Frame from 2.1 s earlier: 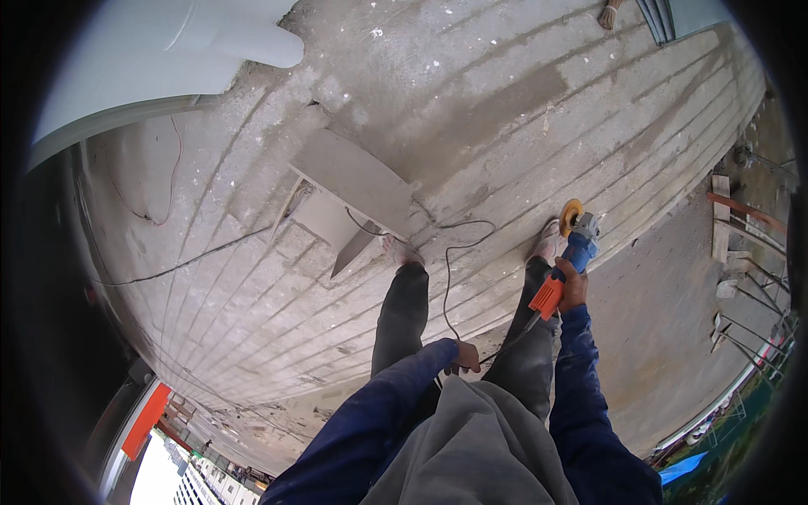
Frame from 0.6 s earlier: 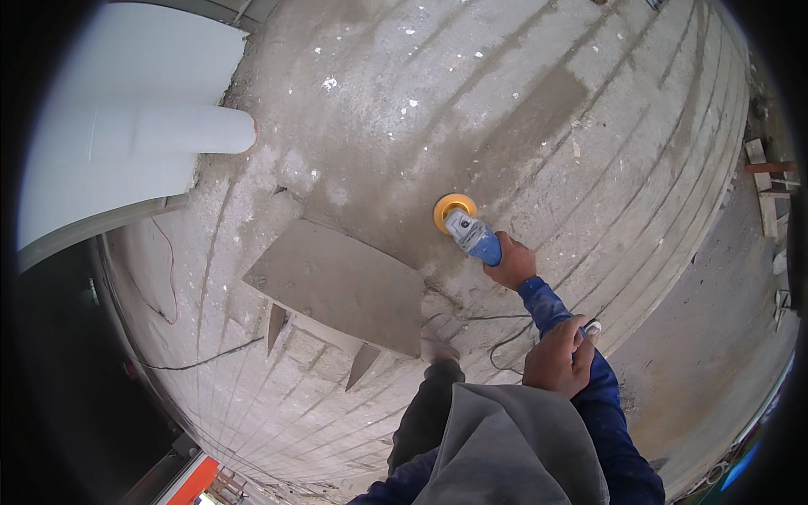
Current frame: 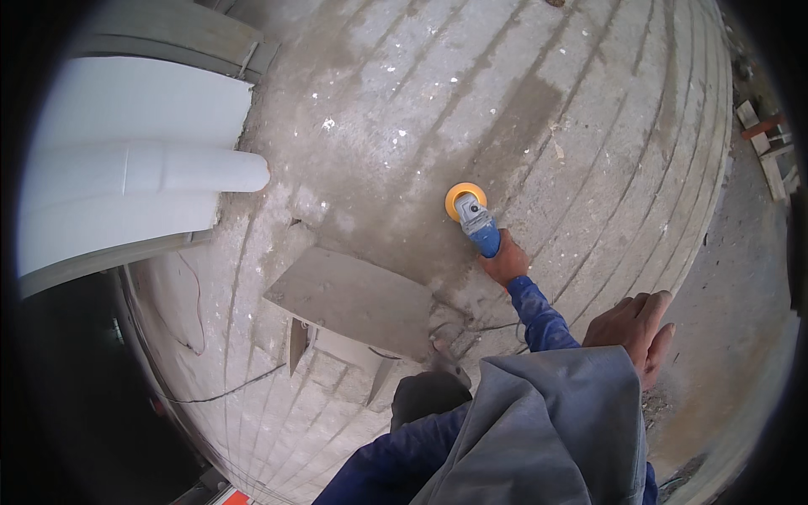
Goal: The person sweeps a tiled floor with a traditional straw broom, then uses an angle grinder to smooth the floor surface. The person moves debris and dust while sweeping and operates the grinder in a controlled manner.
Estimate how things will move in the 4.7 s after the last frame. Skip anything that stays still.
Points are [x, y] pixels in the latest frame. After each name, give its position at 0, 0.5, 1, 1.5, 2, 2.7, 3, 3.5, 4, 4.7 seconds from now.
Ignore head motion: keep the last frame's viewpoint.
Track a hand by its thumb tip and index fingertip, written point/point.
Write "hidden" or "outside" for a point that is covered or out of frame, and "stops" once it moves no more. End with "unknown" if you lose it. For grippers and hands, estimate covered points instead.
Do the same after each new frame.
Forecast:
blue angle grinder with yellow disc: [481, 231] [488, 248] [523, 203] [434, 269] [429, 262] [403, 206] [452, 211] [513, 180] [576, 216] [572, 221]
left hand: [627, 314]/[619, 288] [642, 335]/[636, 313] [653, 349]/[650, 329] [581, 362]/[572, 346] [525, 348]/[518, 334] [503, 326]/[495, 312] [532, 325]/[524, 311] [545, 327]/[538, 313] [573, 326]/[566, 315] [575, 343]/[570, 330]
right hand: [485, 251]/[500, 233] [494, 267]/[508, 246] [511, 229]/[530, 217] [449, 285]/[451, 261] [444, 277]/[443, 252] [412, 231]/[420, 205] [454, 238]/[464, 214] [505, 207]/[520, 190] [551, 226]/[567, 225] [548, 237]/[565, 235]

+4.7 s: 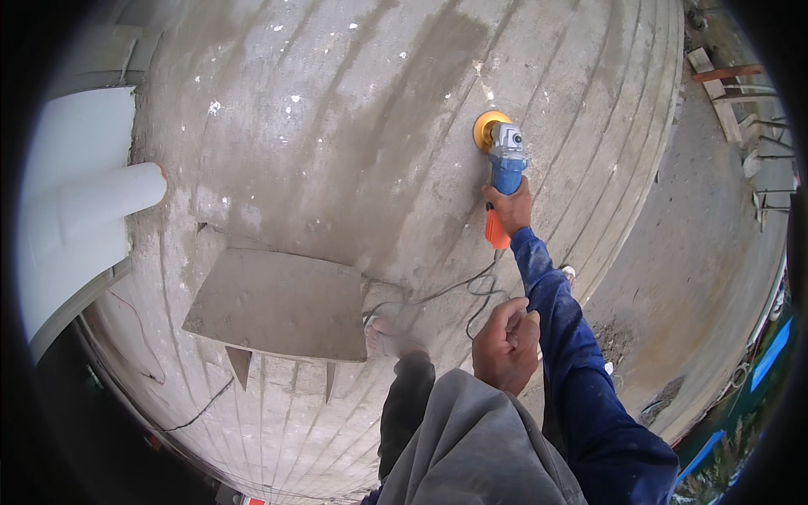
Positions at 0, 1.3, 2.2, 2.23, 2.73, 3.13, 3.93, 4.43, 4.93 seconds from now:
blue angle grinder with yellow disc: [508, 169] [450, 277] [467, 256] [470, 253] [539, 220] [498, 234] [506, 215] [603, 279] [662, 331]
left hand: [531, 320]/[523, 304] [532, 347]/[522, 332] [543, 349]/[534, 334] [540, 349]/[532, 334] [548, 349]/[541, 332] [566, 330]/[557, 315] [550, 327]/[544, 314] [538, 349]/[526, 327] [580, 420]/[563, 391]
right hand: [482, 190]/[501, 185] [464, 290]/[468, 266] [473, 277]/[482, 253] [474, 275]/[485, 251] [518, 235]/[532, 230] [492, 251]/[509, 234] [495, 231]/[513, 223] [588, 281]/[590, 280] [655, 340]/[650, 336]

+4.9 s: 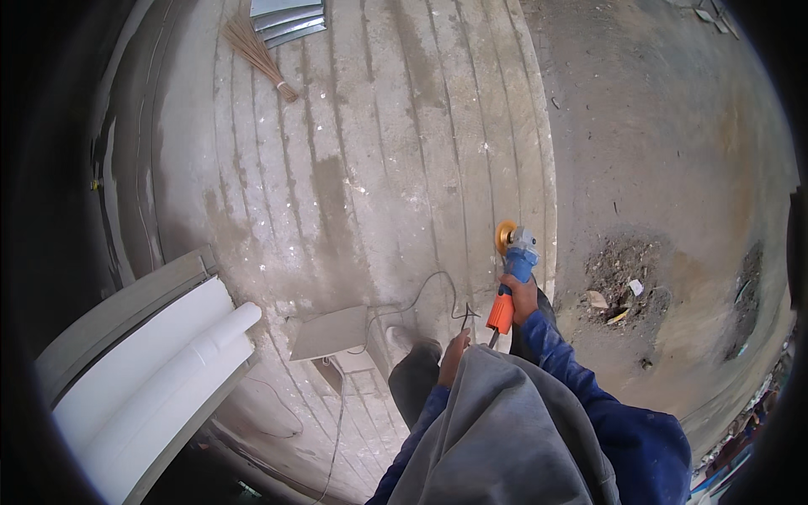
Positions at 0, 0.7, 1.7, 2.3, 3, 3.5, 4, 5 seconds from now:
blue angle grinder with yellow disc: [518, 265] [540, 198] [466, 205] [480, 268] [502, 238] [526, 288] [505, 325] [517, 284]
left hand: [480, 347]/[463, 330] [460, 215]/[455, 194] [456, 226]/[453, 225] [466, 283]/[464, 272] [491, 248]/[489, 244] [469, 240]/[457, 241] [405, 235]/[397, 224] [428, 135]/[437, 125]
right hand: [502, 276]/[509, 272] [521, 200]/[529, 205] [438, 213]/[451, 227] [449, 258]/[463, 279] [469, 232]/[487, 247] [504, 265]/[511, 275] [494, 302]/[495, 312] [500, 270]/[504, 285]

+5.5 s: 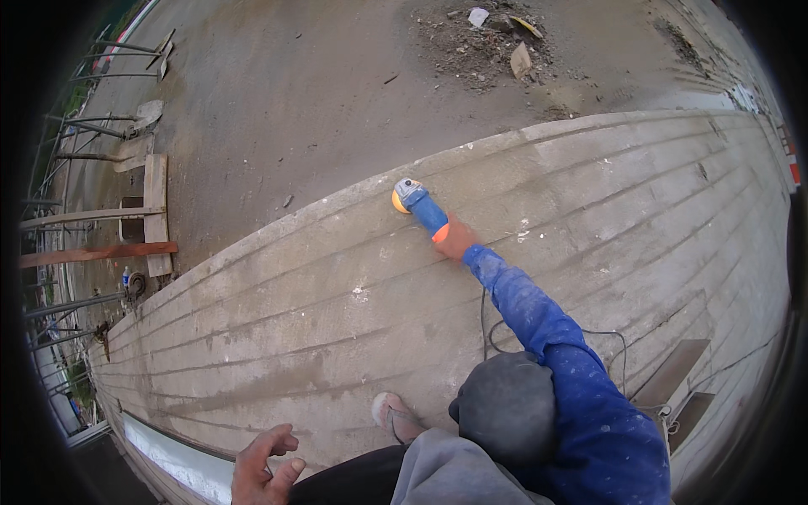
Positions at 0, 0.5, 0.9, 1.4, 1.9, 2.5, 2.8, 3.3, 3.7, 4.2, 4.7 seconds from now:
blue angle grinder with yellow disc: [427, 211] [445, 192] [533, 193] [545, 242] [590, 241] [468, 283] [430, 314] [435, 263] [374, 322] [382, 250] [353, 252]
left hand: [305, 464]/[291, 429] [299, 463]/[283, 432] [298, 463]/[283, 433] [314, 453]/[302, 421] [299, 464]/[284, 436] [317, 469]/[302, 436] [316, 475]/[299, 440] [310, 482]/[293, 448] [316, 472]/[302, 436] [305, 477]/[291, 446] [307, 471]/[293, 439]
right hand: [436, 243]/[449, 212] [452, 228]/[468, 206] [521, 230]/[537, 215] [538, 276]/[557, 254] [572, 266]/[595, 259] [478, 320]/[494, 292] [452, 347]/[458, 314] [445, 305]/[457, 275] [400, 349]/[400, 318] [400, 280]/[409, 254] [370, 278]/[380, 253]

